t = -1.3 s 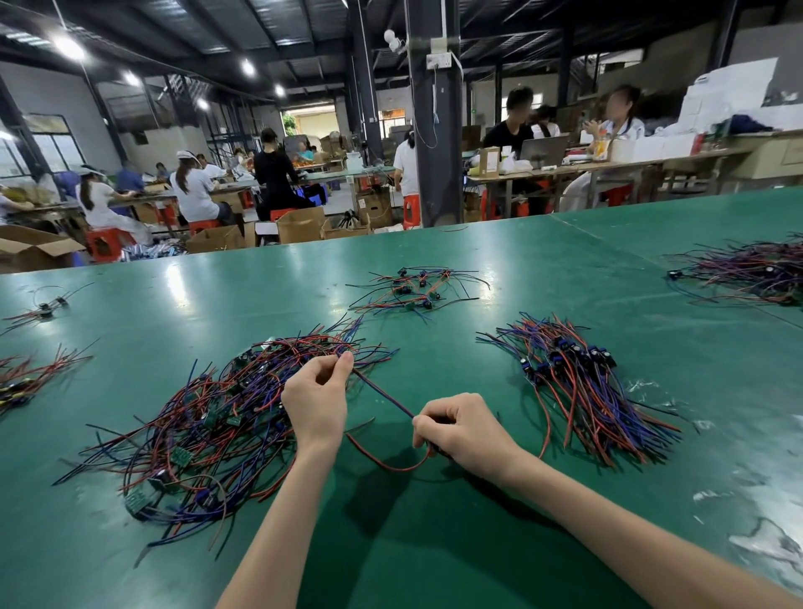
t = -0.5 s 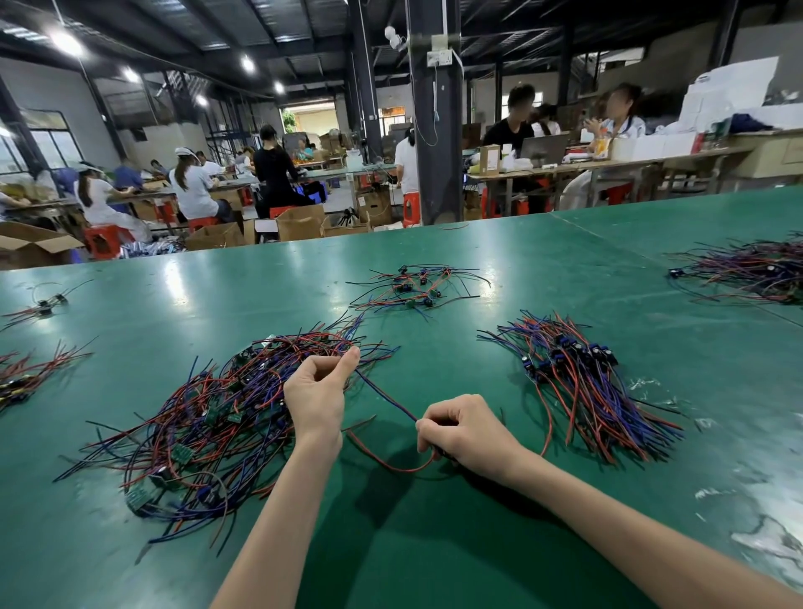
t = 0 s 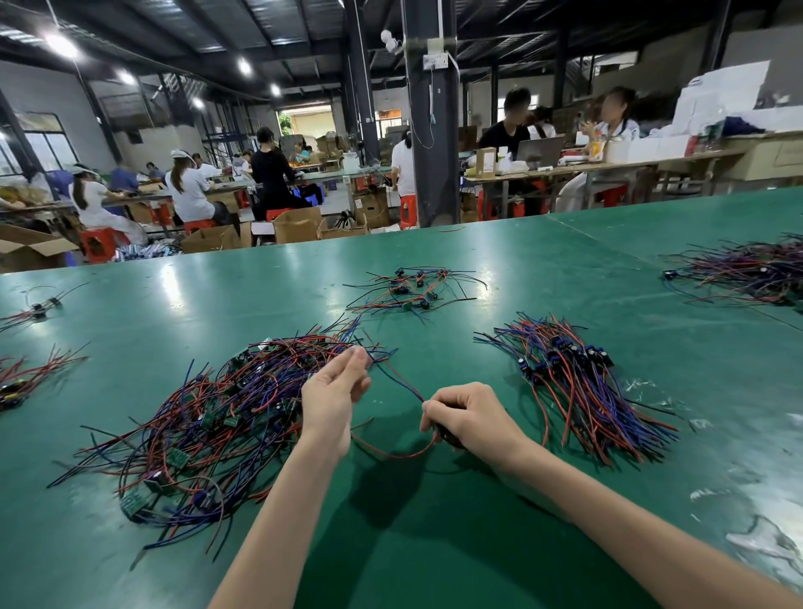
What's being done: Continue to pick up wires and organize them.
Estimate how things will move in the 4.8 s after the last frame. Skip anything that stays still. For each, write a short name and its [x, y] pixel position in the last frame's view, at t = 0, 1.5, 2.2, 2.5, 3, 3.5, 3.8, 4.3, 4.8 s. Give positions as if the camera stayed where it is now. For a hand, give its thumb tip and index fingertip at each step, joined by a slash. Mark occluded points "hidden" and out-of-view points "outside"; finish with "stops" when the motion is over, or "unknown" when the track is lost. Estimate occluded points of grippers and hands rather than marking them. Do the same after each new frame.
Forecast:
small circuit module with red and blue wires: [432, 414] [421, 394] [373, 402] [373, 398] [416, 391] [414, 393] [407, 399] [385, 391] [369, 392]
left hand: [364, 353]/[367, 353] [420, 370]/[441, 379] [370, 362]/[382, 375] [368, 359]/[383, 376] [417, 369]/[437, 386] [420, 373]/[433, 386] [410, 369]/[423, 383] [382, 356]/[390, 364] [359, 351]/[372, 361]
right hand: [423, 410]/[422, 432] [418, 390]/[420, 415] [381, 444]/[390, 472] [386, 448]/[400, 480] [418, 374]/[409, 434] [413, 397]/[416, 419] [406, 414]/[400, 426] [405, 425]/[392, 436] [408, 438]/[388, 446]

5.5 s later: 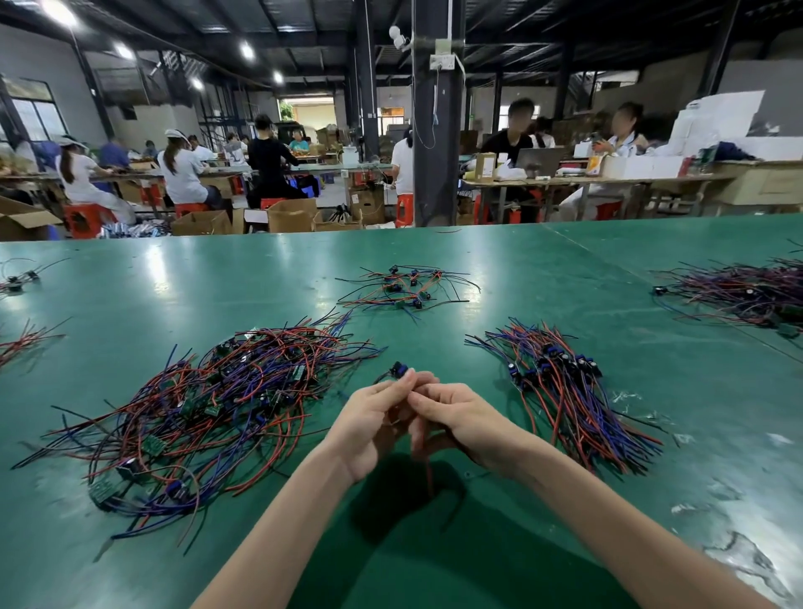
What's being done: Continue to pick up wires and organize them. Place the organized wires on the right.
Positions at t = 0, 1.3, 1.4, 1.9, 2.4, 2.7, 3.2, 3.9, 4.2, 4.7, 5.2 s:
small circuit module with red and blue wires: hidden hidden hidden [294, 358] [273, 347] [290, 332] [299, 376] stops
small circuit module with red and black wires: hidden hidden hidden hidden hidden hidden hidden [258, 330] [313, 322] [405, 367] [415, 378]
left hand: [418, 377]/[434, 384] [388, 383]/[390, 371] [369, 371]/[369, 352] [311, 375]/[304, 363] [282, 349]/[279, 344] [290, 322]/[286, 320] [297, 353]/[290, 347] [263, 326]/[263, 319] [307, 319]/[307, 312] [393, 362]/[395, 357] [404, 374]/[418, 369]
right hand: [404, 396]/[400, 416] [504, 352]/[517, 326] [468, 373]/[473, 341] [426, 405]/[412, 373] [427, 407]/[412, 381] [432, 404]/[418, 380] [432, 403]/[418, 382] [433, 402]/[418, 382] [434, 401]/[419, 382] [415, 394]/[405, 380] [431, 372]/[426, 370]

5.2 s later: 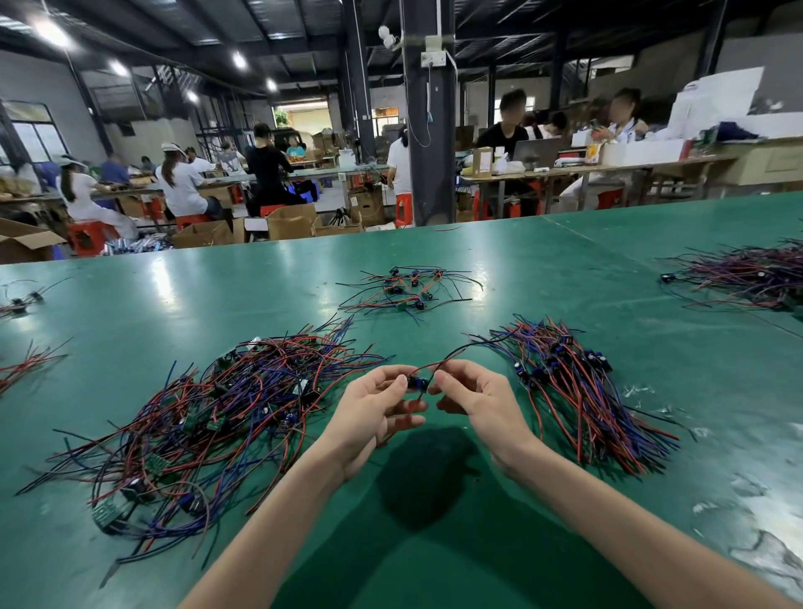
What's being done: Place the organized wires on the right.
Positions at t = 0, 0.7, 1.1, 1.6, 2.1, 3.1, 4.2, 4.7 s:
small circuit module with red and black wires: [418, 383] [412, 377] [417, 375] [398, 356] [396, 290] hidden hidden hidden
small circuit module with red and blue wires: hidden hidden hidden hidden hidden [279, 351] [419, 391] [417, 400]
left hand: [407, 379]/[421, 374] [404, 374]/[403, 369] [399, 372]/[395, 373] [392, 368]/[390, 361] [395, 300]/[390, 298] [286, 340]/[287, 344] [415, 373]/[401, 358] [402, 380]/[368, 363]
right hand: [434, 376]/[429, 374] [438, 368]/[446, 368] [448, 364]/[451, 368] [440, 384]/[438, 401] [436, 403]/[436, 418] [428, 409]/[429, 425] [415, 415]/[401, 399] [414, 417]/[390, 412]

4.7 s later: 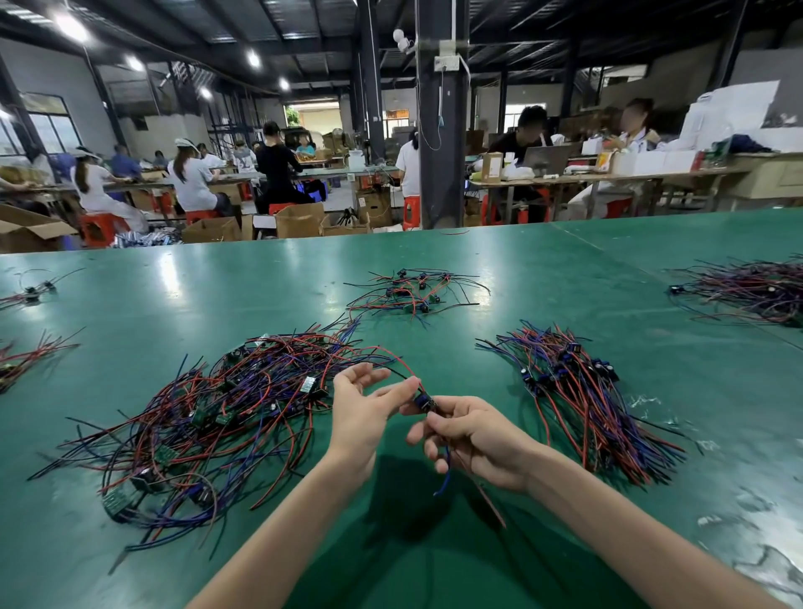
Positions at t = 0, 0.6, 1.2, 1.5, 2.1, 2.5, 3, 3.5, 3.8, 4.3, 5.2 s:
small circuit module with red and blue wires: [424, 402] [422, 416] [432, 435] [439, 439] [439, 442] [432, 438] [429, 446] [431, 445] [432, 444] [433, 443] [434, 432]
left hand: [410, 382]/[376, 364] [422, 390]/[424, 397] [428, 402]/[430, 405] [430, 402]/[432, 409] [427, 402]/[422, 413] [396, 376]/[398, 390] [374, 366]/[375, 388] [365, 358]/[358, 380] [358, 355]/[368, 364] [349, 356]/[361, 368] [431, 402]/[434, 407]
right hand: [421, 419]/[397, 413] [410, 414]/[406, 436] [420, 423]/[415, 449] [426, 426]/[419, 453] [429, 435]/[427, 463] [424, 433]/[419, 462] [421, 447]/[417, 474] [423, 443]/[420, 471] [423, 442]/[420, 469] [422, 441]/[421, 470] [425, 416]/[418, 442]

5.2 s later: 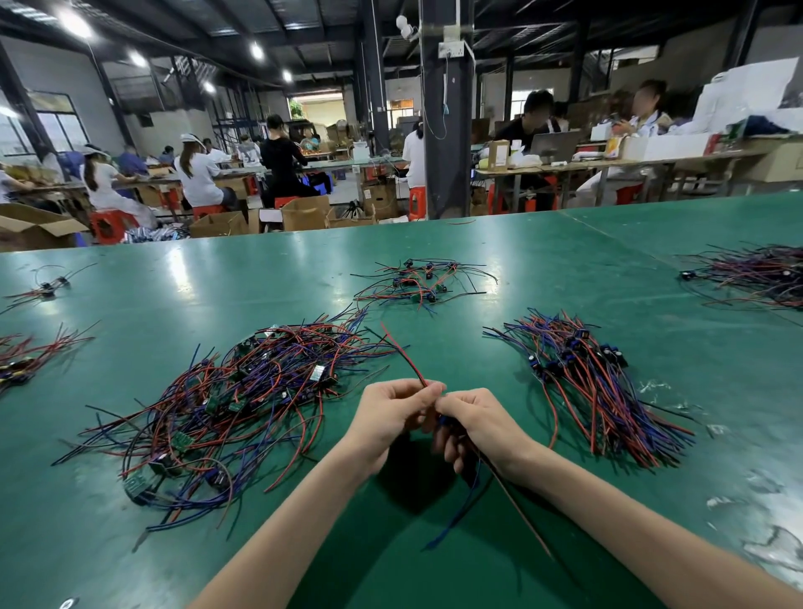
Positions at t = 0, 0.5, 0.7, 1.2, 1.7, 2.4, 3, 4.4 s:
left hand: [439, 388]/[443, 393] [439, 390]/[439, 395] [437, 387]/[435, 396] [423, 369]/[422, 379] [376, 352]/[376, 370] [360, 347]/[369, 364] [367, 350]/[366, 359] [362, 342]/[363, 356]
right hand: [434, 401]/[427, 427] [435, 405]/[429, 434] [433, 403]/[427, 433] [432, 405]/[426, 427] [427, 412]/[425, 440] [427, 415]/[425, 442] [431, 418]/[426, 445] [428, 423]/[424, 449]

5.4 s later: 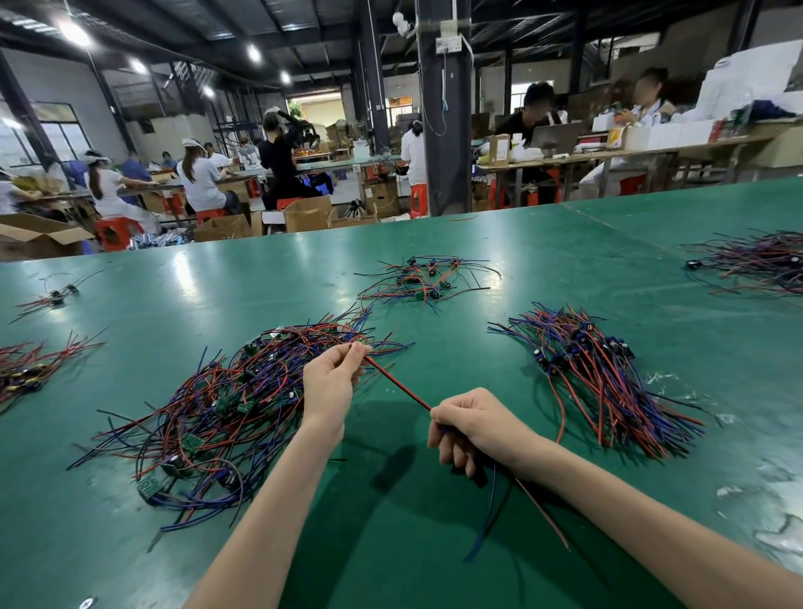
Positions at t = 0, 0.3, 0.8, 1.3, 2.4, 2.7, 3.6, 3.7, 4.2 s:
small circuit module with red and blue wires: [445, 422] [446, 421] [438, 398] [418, 380] [425, 387] [425, 388] [425, 381] [424, 379] [391, 371]
left hand: [358, 344]/[369, 350] [356, 340]/[364, 347] [436, 374]/[448, 387] [419, 363]/[427, 368] [440, 391]/[444, 378] [441, 393]/[441, 370] [439, 398]/[439, 368] [438, 395]/[438, 369] [406, 377]/[400, 360]
right hand: [434, 421]/[432, 448] [434, 417]/[430, 443] [435, 384]/[421, 404] [437, 395]/[431, 408] [432, 402]/[435, 429] [439, 410]/[444, 434] [430, 407]/[431, 432] [430, 407]/[429, 431] [422, 416]/[424, 442]

